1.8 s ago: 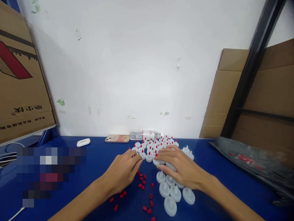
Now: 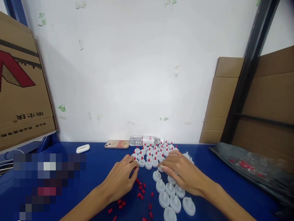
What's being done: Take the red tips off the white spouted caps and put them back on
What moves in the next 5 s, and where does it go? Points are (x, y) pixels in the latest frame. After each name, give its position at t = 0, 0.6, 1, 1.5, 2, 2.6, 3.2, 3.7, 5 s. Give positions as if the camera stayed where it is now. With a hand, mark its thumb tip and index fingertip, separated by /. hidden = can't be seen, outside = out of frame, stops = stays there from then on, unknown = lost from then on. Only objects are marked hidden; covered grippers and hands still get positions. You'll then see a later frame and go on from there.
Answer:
white spouted cap: hidden hidden hidden hidden hidden (157, 175) (151, 176) (173, 152) hidden
left hand: (138, 168)/(139, 173) (138, 168)/(138, 171) (137, 169)/(137, 174) (136, 170)/(137, 173) (139, 173)/(138, 175) (149, 178)/(152, 167) (149, 169)/(139, 186) (136, 161)/(134, 170) (136, 162)/(136, 170)
right hand: (163, 167)/(162, 174) (172, 150)/(167, 153) (177, 145)/(174, 151) (175, 148)/(176, 159) (174, 151)/(179, 163) (158, 179)/(158, 176) (155, 182)/(153, 189) (173, 149)/(171, 149) (177, 147)/(175, 155)

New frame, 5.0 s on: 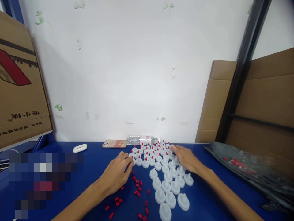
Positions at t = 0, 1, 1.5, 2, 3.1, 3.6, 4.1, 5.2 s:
white spouted cap: hidden (148, 179) (174, 144) hidden hidden hidden hidden hidden
white spouted cap: hidden hidden hidden hidden (150, 144) (140, 161) (160, 134) hidden
left hand: (133, 161)/(133, 169) (145, 173)/(139, 186) (137, 166)/(133, 175) (137, 167)/(135, 176) (134, 158)/(135, 155) (135, 161)/(134, 169) (132, 150)/(125, 165) (130, 160)/(127, 169)
right hand: (173, 146)/(171, 153) (148, 184)/(148, 186) (174, 144)/(170, 140) (176, 145)/(172, 149) (152, 149)/(145, 141) (142, 167)/(132, 151) (159, 138)/(157, 137) (174, 144)/(174, 142)

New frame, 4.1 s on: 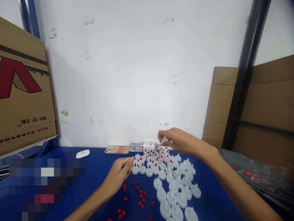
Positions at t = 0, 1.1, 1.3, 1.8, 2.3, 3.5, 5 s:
white spouted cap: hidden hidden hidden hidden hidden (144, 170) (173, 146)
left hand: (136, 156)/(129, 173) (134, 168)/(130, 177) (134, 167)/(130, 176) (135, 169)/(131, 177) (136, 169)/(132, 178) (138, 168)/(137, 174) (137, 166)/(136, 174)
right hand: (163, 145)/(161, 144) (179, 151)/(179, 149) (181, 154)/(181, 153) (179, 153)/(179, 152) (172, 157)/(172, 155) (144, 168)/(124, 152) (169, 147)/(169, 146)

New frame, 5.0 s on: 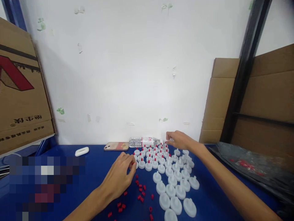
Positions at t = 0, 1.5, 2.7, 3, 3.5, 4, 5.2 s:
white spouted cap: hidden hidden (167, 150) (159, 157) (149, 166) (146, 162) (170, 142)
left hand: (136, 162)/(135, 169) (133, 166)/(137, 170) (128, 165)/(134, 166) (135, 161)/(137, 164) (142, 167)/(143, 177) (141, 162)/(139, 177) (140, 166)/(139, 174)
right hand: (168, 141)/(168, 141) (169, 151)/(171, 149) (168, 149)/(166, 149) (160, 157)/(158, 154) (149, 174)/(144, 161) (146, 176)/(140, 157) (171, 146)/(170, 146)

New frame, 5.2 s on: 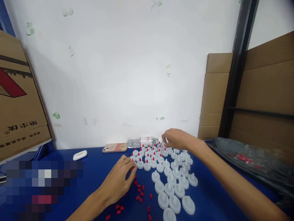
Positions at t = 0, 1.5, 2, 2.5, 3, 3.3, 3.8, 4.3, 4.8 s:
white spouted cap: hidden (165, 152) (152, 150) (137, 165) (165, 145) hidden hidden hidden hidden
white spouted cap: hidden hidden hidden hidden hidden hidden hidden (156, 145) (139, 163)
left hand: (137, 166)/(137, 175) (136, 175)/(133, 181) (134, 163)/(134, 170) (134, 161)/(134, 171) (135, 167)/(132, 176) (135, 168)/(133, 177) (134, 171)/(135, 176) (135, 165)/(135, 174) (134, 162)/(132, 169)
right hand: (168, 144)/(167, 144) (167, 152)/(166, 154) (149, 152)/(148, 148) (141, 166)/(136, 165) (161, 146)/(163, 146) (161, 147)/(169, 152) (161, 148)/(164, 150) (154, 147)/(153, 144) (138, 168)/(132, 161)

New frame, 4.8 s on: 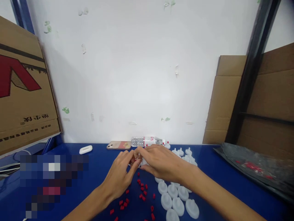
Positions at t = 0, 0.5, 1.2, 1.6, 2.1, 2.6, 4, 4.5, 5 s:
white spouted cap: (144, 161) (140, 154) hidden hidden hidden hidden hidden hidden hidden
left hand: (139, 160)/(137, 167) (138, 155)/(136, 170) (142, 164)/(138, 172) (141, 166)/(138, 174) (141, 166)/(139, 174) (140, 167)/(140, 175) (135, 163)/(135, 170) (132, 168)/(136, 170) (137, 161)/(138, 166)
right hand: (143, 167)/(138, 159) (152, 152)/(144, 157) (172, 147)/(174, 150) (167, 144)/(171, 149) (165, 146)/(171, 152) (169, 143)/(172, 148) (166, 139)/(171, 146) (166, 143)/(166, 148) (162, 158)/(160, 153)

